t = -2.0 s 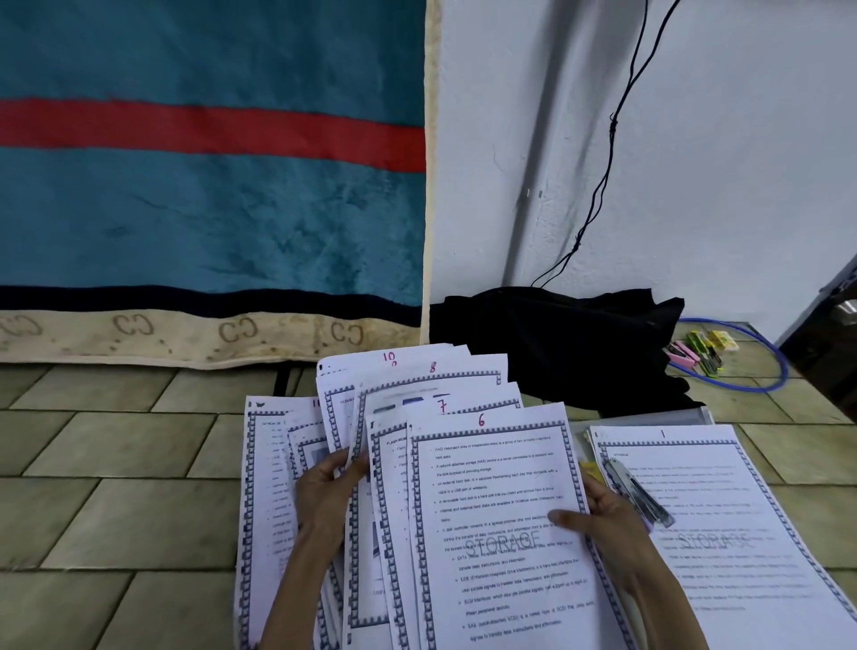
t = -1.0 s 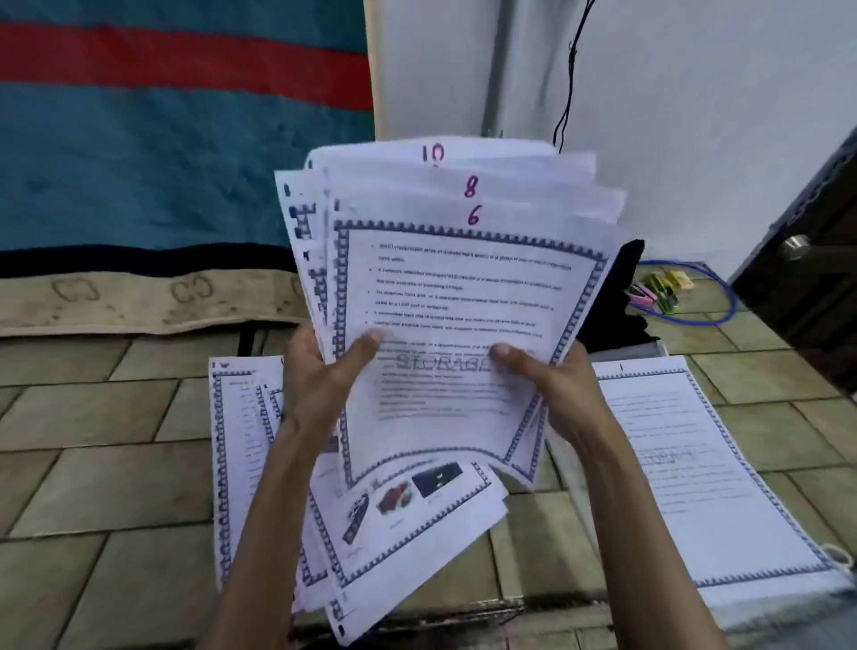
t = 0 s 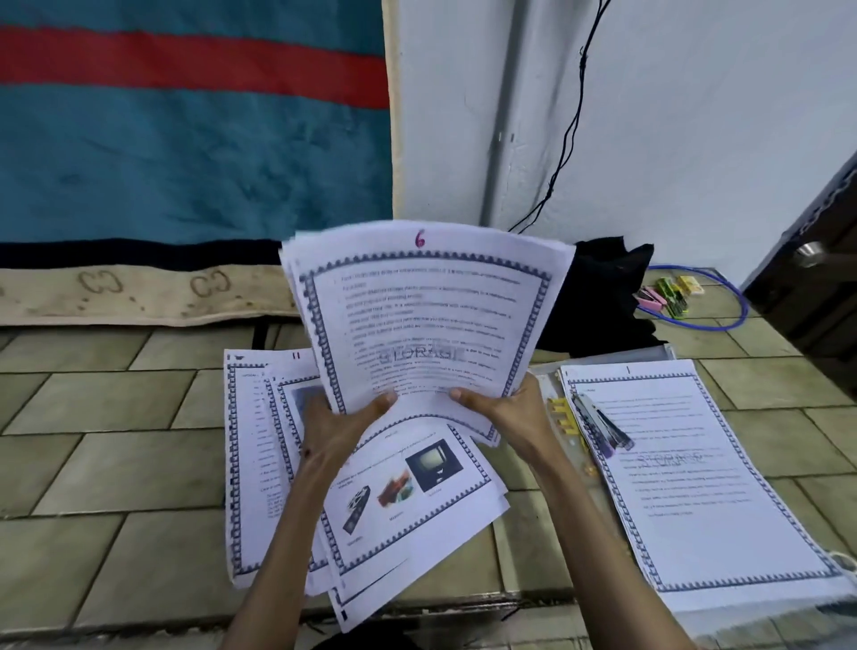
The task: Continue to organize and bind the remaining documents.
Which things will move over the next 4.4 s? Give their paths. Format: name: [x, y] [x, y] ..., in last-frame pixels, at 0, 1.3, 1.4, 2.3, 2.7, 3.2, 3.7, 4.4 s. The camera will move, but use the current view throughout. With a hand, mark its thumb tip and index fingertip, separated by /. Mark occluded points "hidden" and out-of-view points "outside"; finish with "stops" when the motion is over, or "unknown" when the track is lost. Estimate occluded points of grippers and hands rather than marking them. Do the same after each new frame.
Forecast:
paper bundle with top page numbered 6: [423, 332] [450, 382] [458, 396] [476, 433] [475, 438] [453, 442] [466, 433] [466, 428]
small silver and purple stapler: [603, 423] [603, 423] [603, 423] [603, 423] [603, 423] [585, 403] [581, 355] [583, 329]
left hand: [395, 394]/[372, 372] [412, 465]/[391, 429] [408, 408]/[378, 379] [532, 310]/[503, 328] [521, 315]/[506, 334] [507, 323]/[492, 338] [511, 308]/[494, 324] [513, 307]/[495, 322]
right hand: [452, 393]/[464, 370] [513, 307]/[506, 294] [515, 322]/[512, 304] [545, 331]/[546, 305] [539, 332]/[531, 319] [596, 418]/[611, 408] [557, 340]/[552, 354] [601, 312]/[589, 320]

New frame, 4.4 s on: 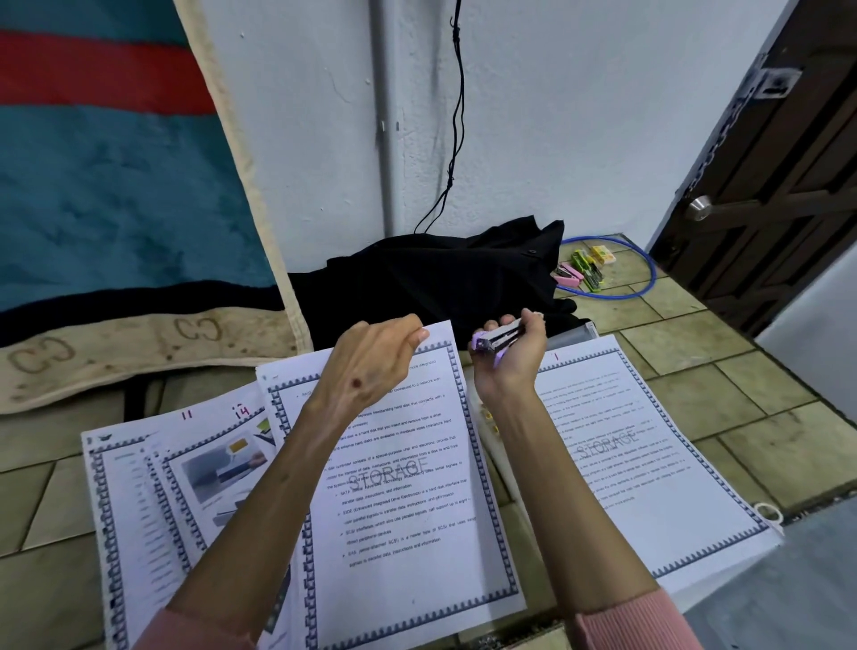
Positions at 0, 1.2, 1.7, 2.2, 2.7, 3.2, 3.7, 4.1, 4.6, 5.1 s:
paper bundle with top page numbered 6: [388, 476] [391, 469] [397, 466] [395, 466] [333, 477] [548, 408] [600, 448] [615, 445] [574, 432] [574, 432]
small silver and purple stapler: [498, 338] [476, 332] [456, 332] [475, 329] [465, 366] [456, 398] [448, 425] [448, 425] [448, 425] hidden
sheet numbered 14 with device pictures: [238, 496] [238, 496] [238, 496] [238, 496] [238, 496] [238, 496] [238, 496] [238, 496] [296, 513] [392, 474]
left hand: [421, 325]/[404, 345] [425, 329]/[407, 348] [430, 330]/[417, 349] [336, 405]/[293, 373] [281, 438]/[275, 425] [495, 364]/[463, 357] [586, 422]/[542, 392] [570, 409]/[528, 376] [235, 522]/[181, 504] [179, 527]/[136, 505]
right hand: [517, 311]/[505, 323] [514, 279]/[468, 316] [516, 269]/[465, 314] [525, 264]/[483, 307] [420, 400]/[435, 392] [601, 346]/[605, 310] [607, 395]/[614, 375] [594, 393]/[604, 368] [319, 538]/[316, 499] [380, 516]/[390, 479]

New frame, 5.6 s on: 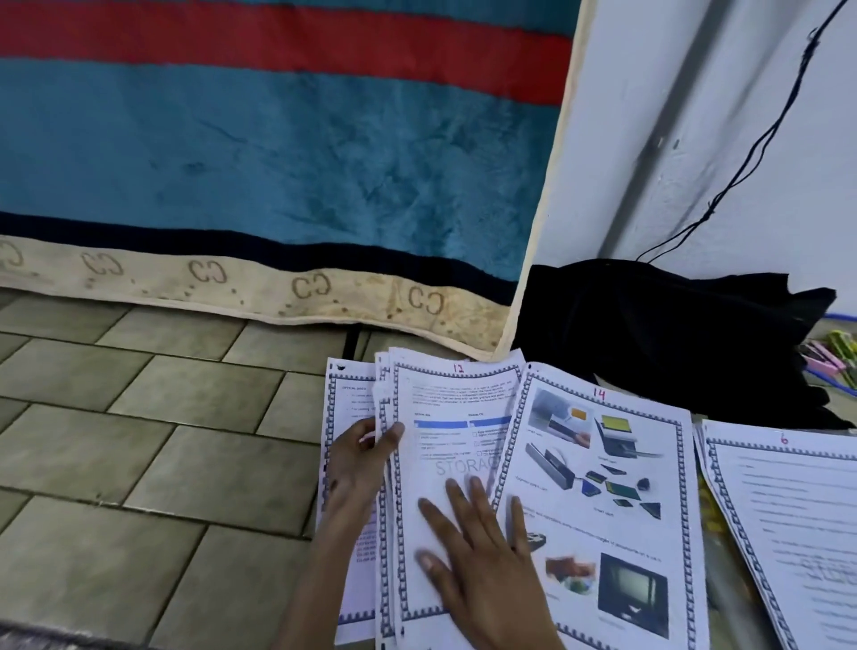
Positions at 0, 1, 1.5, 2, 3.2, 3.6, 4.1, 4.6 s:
text sheet numbered 11: [349, 489] [349, 498] [286, 465] [263, 486] [556, 503] [553, 509] [411, 497] [310, 407]
sheet numbered 12 with blue table: [449, 469] [511, 451] [511, 451] [511, 451] [450, 459] [400, 476] [313, 511] [158, 434]
sheet numbered 15 with blue pictures: hidden [421, 526] [440, 524] [440, 549] [472, 594] stops
left hand: [403, 429]/[400, 432] [342, 471]/[350, 473] [233, 458]/[226, 445] [192, 479]/[188, 465] [453, 435]/[437, 423] [334, 464]/[348, 456] [365, 482]/[353, 464] [230, 406]/[229, 385]
right hand: [425, 542]/[426, 501] [392, 548]/[398, 485] [416, 531]/[400, 476] [403, 541]/[385, 474] [619, 503]/[616, 485] [608, 502]/[604, 484] [465, 472]/[462, 476] [517, 431]/[469, 455]

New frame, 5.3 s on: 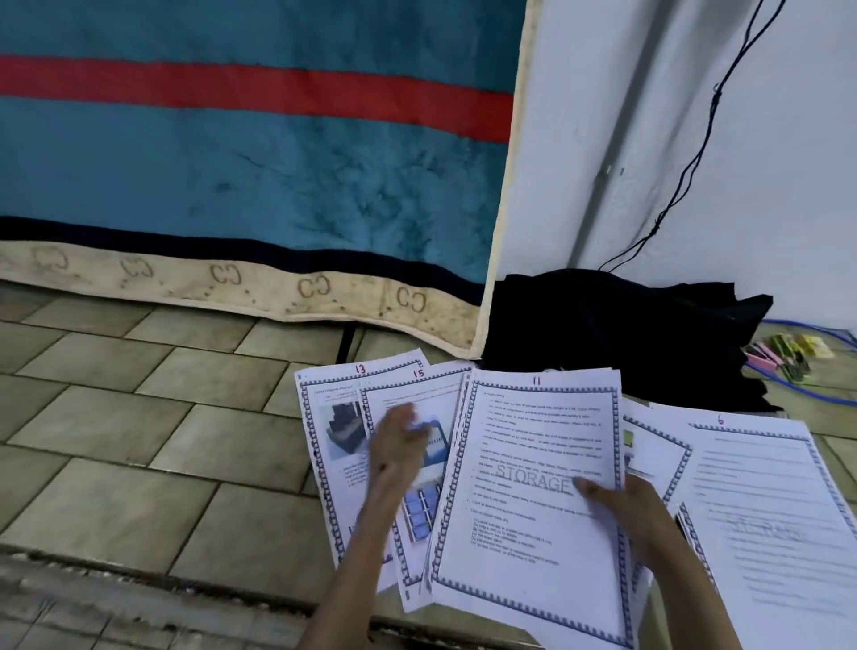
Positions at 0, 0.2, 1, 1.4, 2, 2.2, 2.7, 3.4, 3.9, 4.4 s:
text sheet numbered 11: [534, 485] [524, 479] [453, 474] [533, 434] [542, 430] [475, 445] [555, 489] [476, 441] [425, 471] [513, 345]
sheet numbered 12 with blue table: hidden hidden hidden hidden hidden [480, 293] [599, 374] [459, 318] [437, 342] hidden
sheet numbered 13 with cassette pictures: [341, 462] [351, 473] [270, 378] [264, 327] [452, 386] [382, 402] hidden hidden hidden [540, 180]
sheet numbered 15 with blue pictures: [422, 476] [422, 476] [422, 476] [422, 476] [422, 476] [422, 476] [422, 476] [422, 476] [356, 374] [570, 168]
left hand: [426, 426]/[413, 410] [328, 435]/[297, 440] [192, 328]/[180, 326] [157, 265]/[156, 267] [417, 355]/[431, 364] [400, 366]/[402, 389] [522, 443]/[494, 422] [425, 432]/[410, 419] [395, 452]/[387, 447] [463, 332]/[435, 310]
right hand: [573, 487]/[576, 479] [564, 472]/[565, 465] [492, 464]/[489, 450] [554, 446]/[537, 431] [581, 441]/[547, 421] [519, 443]/[523, 421] [603, 518]/[621, 513] [531, 424]/[533, 404] [465, 449]/[511, 404] [566, 360]/[570, 346]

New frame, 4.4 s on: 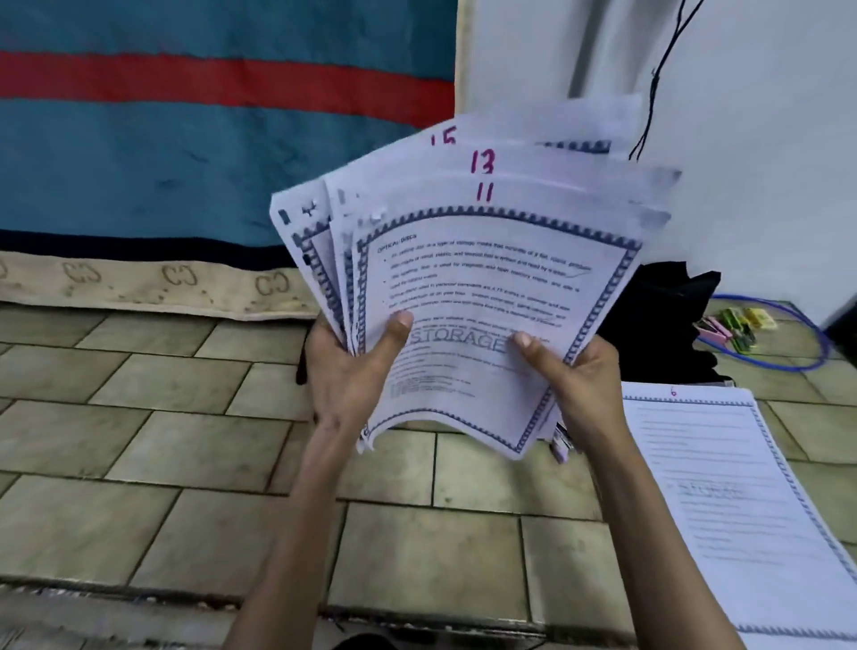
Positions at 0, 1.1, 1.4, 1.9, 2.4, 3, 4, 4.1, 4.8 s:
small silver and purple stapler: [561, 442] [561, 442] [561, 442] [561, 442] [561, 442] [561, 442] [561, 442] [561, 442] [587, 381]
text sheet numbered 11: [462, 328] [468, 353] [467, 370] [470, 369] [468, 373] [482, 403] [468, 513] [468, 516] [462, 505]
left hand: [411, 318]/[384, 298] [422, 402]/[407, 387] [426, 405]/[411, 387] [434, 421]/[413, 405] [438, 431]/[411, 415] [432, 490]/[424, 460] [524, 374]/[506, 395] [522, 377]/[501, 396] [515, 370]/[498, 386]
right hand: [515, 341]/[517, 326] [497, 423]/[514, 393] [492, 429]/[505, 394] [486, 425]/[512, 405] [489, 431]/[512, 417] [552, 350]/[551, 340] [547, 398]/[527, 381] [557, 399]/[524, 392] [581, 377]/[575, 370]

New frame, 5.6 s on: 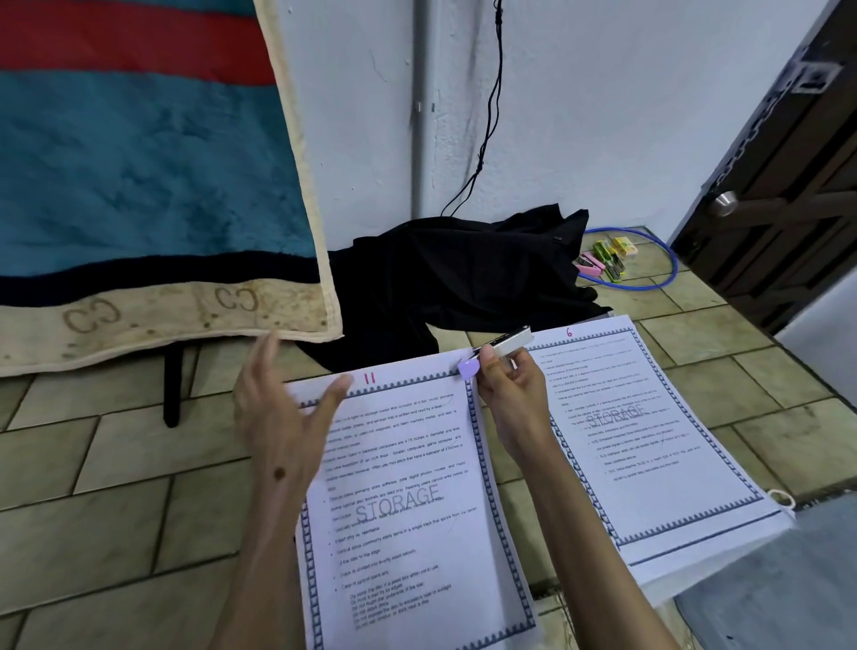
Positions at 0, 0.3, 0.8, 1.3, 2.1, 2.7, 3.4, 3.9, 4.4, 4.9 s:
paper bundle with top page numbered 6: [620, 421] [620, 421] [620, 421] [620, 421] [624, 431] [628, 405] [522, 376] [383, 469] [373, 476] [373, 476]
small silver and purple stapler: [494, 351] [506, 351] [467, 374] [478, 380] stops
text sheet numbered 11: [399, 501] [406, 489] [363, 480] [365, 472] [365, 472] [365, 472] [365, 472] hidden hidden hidden
left hand: [355, 375]/[288, 341] [346, 456]/[344, 439] [308, 439]/[301, 423] [361, 390]/[330, 361] [536, 337]/[528, 333] [553, 338]/[512, 314] [455, 364]/[445, 349] [309, 467]/[284, 457] [387, 410]/[372, 386] [595, 404]/[557, 402]
right hand: [483, 347]/[489, 361] [492, 342]/[490, 354] [465, 378]/[476, 354] [571, 378]/[568, 358] [626, 381]/[634, 358] [654, 316]/[661, 311] [571, 356]/[557, 351] [434, 450]/[438, 417] [515, 395]/[502, 377] [634, 407]/[626, 388]

